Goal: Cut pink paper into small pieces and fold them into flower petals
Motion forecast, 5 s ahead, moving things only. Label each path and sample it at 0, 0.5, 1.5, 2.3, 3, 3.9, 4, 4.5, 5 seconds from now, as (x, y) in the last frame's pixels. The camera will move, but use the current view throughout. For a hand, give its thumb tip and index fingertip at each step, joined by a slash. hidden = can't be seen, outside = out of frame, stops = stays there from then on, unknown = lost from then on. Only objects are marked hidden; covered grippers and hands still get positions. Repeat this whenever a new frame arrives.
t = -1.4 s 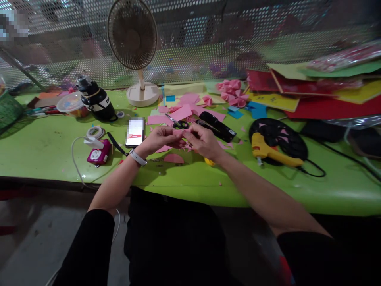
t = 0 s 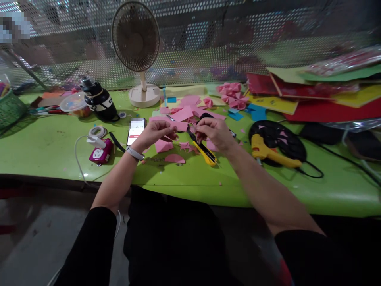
small folded pink paper piece: (180, 126) (180, 131) (180, 131) (184, 132) (186, 131) (188, 137) (188, 139) (182, 140) (187, 138)
left hand: (178, 129)/(175, 134) (176, 124)/(174, 129) (182, 134)/(179, 134) (183, 136)/(185, 134) (183, 136)/(185, 133) (183, 139)/(184, 139) (184, 141)/(184, 142) (184, 146)/(183, 147) (187, 143)/(184, 148)
right hand: (191, 128)/(195, 133) (183, 138)/(186, 141) (183, 138)/(183, 138) (184, 130)/(188, 132) (184, 131)/(187, 133) (190, 124)/(196, 138) (186, 129)/(196, 142) (180, 138)/(189, 147) (186, 132)/(196, 142)

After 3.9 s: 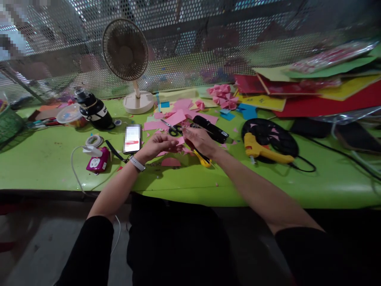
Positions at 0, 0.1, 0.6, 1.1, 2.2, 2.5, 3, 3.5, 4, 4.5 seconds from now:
small folded pink paper piece: (181, 141) (181, 143) (175, 145) (180, 142) (178, 144) (174, 137) (163, 131) (166, 132) (171, 131) (171, 131)
black-handled scissors: (171, 129) (171, 129) (171, 129) (171, 129) (171, 129) (171, 129) (170, 126) (179, 127) (184, 132) (183, 137)
left hand: (177, 143)/(178, 143) (177, 145)/(178, 146) (178, 150)/(178, 151) (180, 147)/(178, 152) (179, 145)/(178, 148) (176, 138)/(172, 140) (165, 128)/(164, 130) (168, 130)/(167, 132) (171, 131)/(169, 132) (171, 132)/(170, 133)
right hand: (181, 128)/(189, 142) (178, 133)/(189, 145) (173, 143)/(183, 150) (177, 137)/(189, 145) (176, 142)/(184, 148) (192, 120)/(196, 127) (172, 134)/(177, 127) (185, 136)/(188, 133) (187, 142)/(191, 142) (184, 153)/(186, 148)

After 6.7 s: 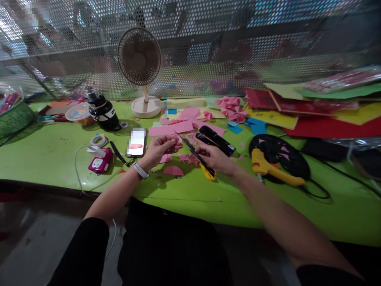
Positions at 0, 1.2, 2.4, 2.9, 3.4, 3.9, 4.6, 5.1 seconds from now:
small folded pink paper piece: (178, 140) (179, 145) (177, 143) (176, 143) (174, 139) (171, 136) (175, 138) (169, 138)
black-handled scissors: (188, 144) (189, 146) (189, 147) (191, 146) (195, 142) (181, 133) (180, 136) (178, 139)
left hand: (178, 139)/(177, 140) (180, 143)/(179, 144) (176, 143)/(175, 144) (176, 143)/(175, 143) (171, 135)/(173, 138) (170, 134)/(172, 134) (175, 138)/(176, 134) (172, 135)/(173, 134)
right hand: (189, 157)/(196, 157) (189, 158)/(194, 159) (189, 157)/(192, 161) (188, 157)/(195, 160) (189, 145)/(198, 148) (177, 138)/(180, 138) (171, 144)/(173, 143) (176, 172)/(179, 174)

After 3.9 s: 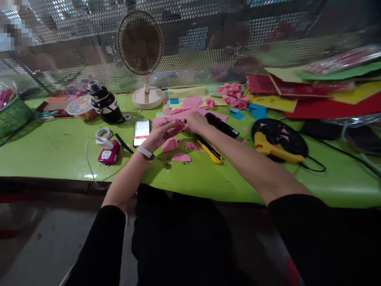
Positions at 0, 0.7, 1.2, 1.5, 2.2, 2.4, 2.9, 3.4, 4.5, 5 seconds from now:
small folded pink paper piece: (177, 124) (182, 126) (176, 126) (181, 128) (180, 129) (183, 131) (190, 136) (191, 138) (191, 140) (194, 142)
pink paper semicircle: (181, 157) (181, 157) (181, 157) (178, 157) (192, 138) (201, 129) (196, 134) (197, 134) (196, 140) (197, 142)
left hand: (177, 122)/(179, 122) (182, 126)/(182, 121) (179, 123)/(179, 122) (184, 129)/(185, 129) (185, 129)/(184, 130) (185, 123)/(188, 132) (192, 130)/(191, 133) (192, 138)/(194, 130) (192, 141)/(197, 136) (197, 143)/(196, 140)
right hand: (181, 127)/(184, 127) (179, 131)/(180, 130) (184, 159)/(187, 160) (184, 160)/(186, 160) (195, 142)/(197, 142) (205, 133)/(209, 132) (197, 135)/(203, 135) (200, 140)/(205, 139) (199, 142)/(202, 144) (198, 144)/(202, 145)

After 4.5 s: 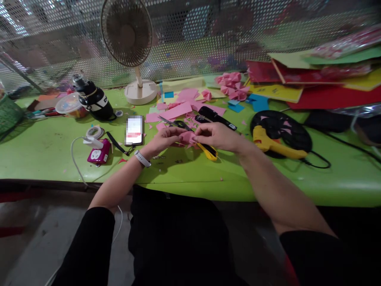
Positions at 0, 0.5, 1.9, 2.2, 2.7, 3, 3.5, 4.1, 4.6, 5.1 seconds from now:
small folded pink paper piece: (183, 138) (186, 140) (184, 137) (184, 136) (186, 133) (186, 133) (184, 132) (177, 127) (171, 121) (175, 135)
pink paper semicircle: (188, 137) (189, 140) (186, 136) (186, 135) (189, 132) (189, 132) (188, 131) (183, 125) (175, 120) (179, 135)
black stapler: (217, 119) (217, 119) (217, 119) (217, 119) (217, 119) (217, 119) (217, 119) (217, 118) (193, 170) (208, 148)
left hand: (184, 139)/(189, 134) (189, 141)/(189, 137) (185, 139)/(187, 133) (185, 138)/(186, 133) (184, 134)/(185, 133) (184, 135)/(183, 135) (183, 133)/(180, 133) (178, 128)/(174, 130) (171, 122)/(168, 123) (176, 136)/(175, 137)
right hand: (191, 140)/(195, 141) (190, 142)/(195, 142) (186, 136)/(194, 137) (186, 134)/(193, 134) (187, 134)/(189, 128) (187, 135)/(189, 128) (194, 126)/(195, 122) (208, 120)/(207, 107) (191, 171)/(185, 161) (205, 150)/(199, 139)

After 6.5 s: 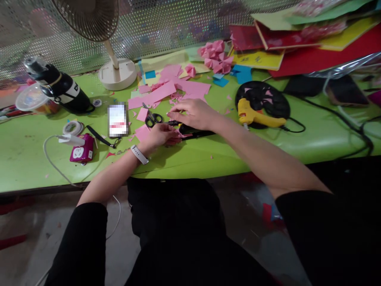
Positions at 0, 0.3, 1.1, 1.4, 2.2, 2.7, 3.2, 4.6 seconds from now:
black stapler: (199, 130) (202, 129) (201, 130) (201, 130) (201, 130) (201, 130) (201, 130) (207, 116)
left hand: (181, 131)/(176, 134) (181, 132)/(177, 134) (178, 132)/(176, 133) (179, 131)/(175, 133) (178, 132)/(176, 133) (179, 132)/(177, 133) (177, 132)/(177, 133) (208, 115)/(202, 122)
right hand: (167, 116)/(168, 117) (163, 115)/(162, 113) (165, 115)/(162, 116) (165, 115)/(163, 117) (164, 117)/(163, 117) (164, 118)/(163, 119) (164, 117)/(163, 120) (160, 119)/(159, 104)

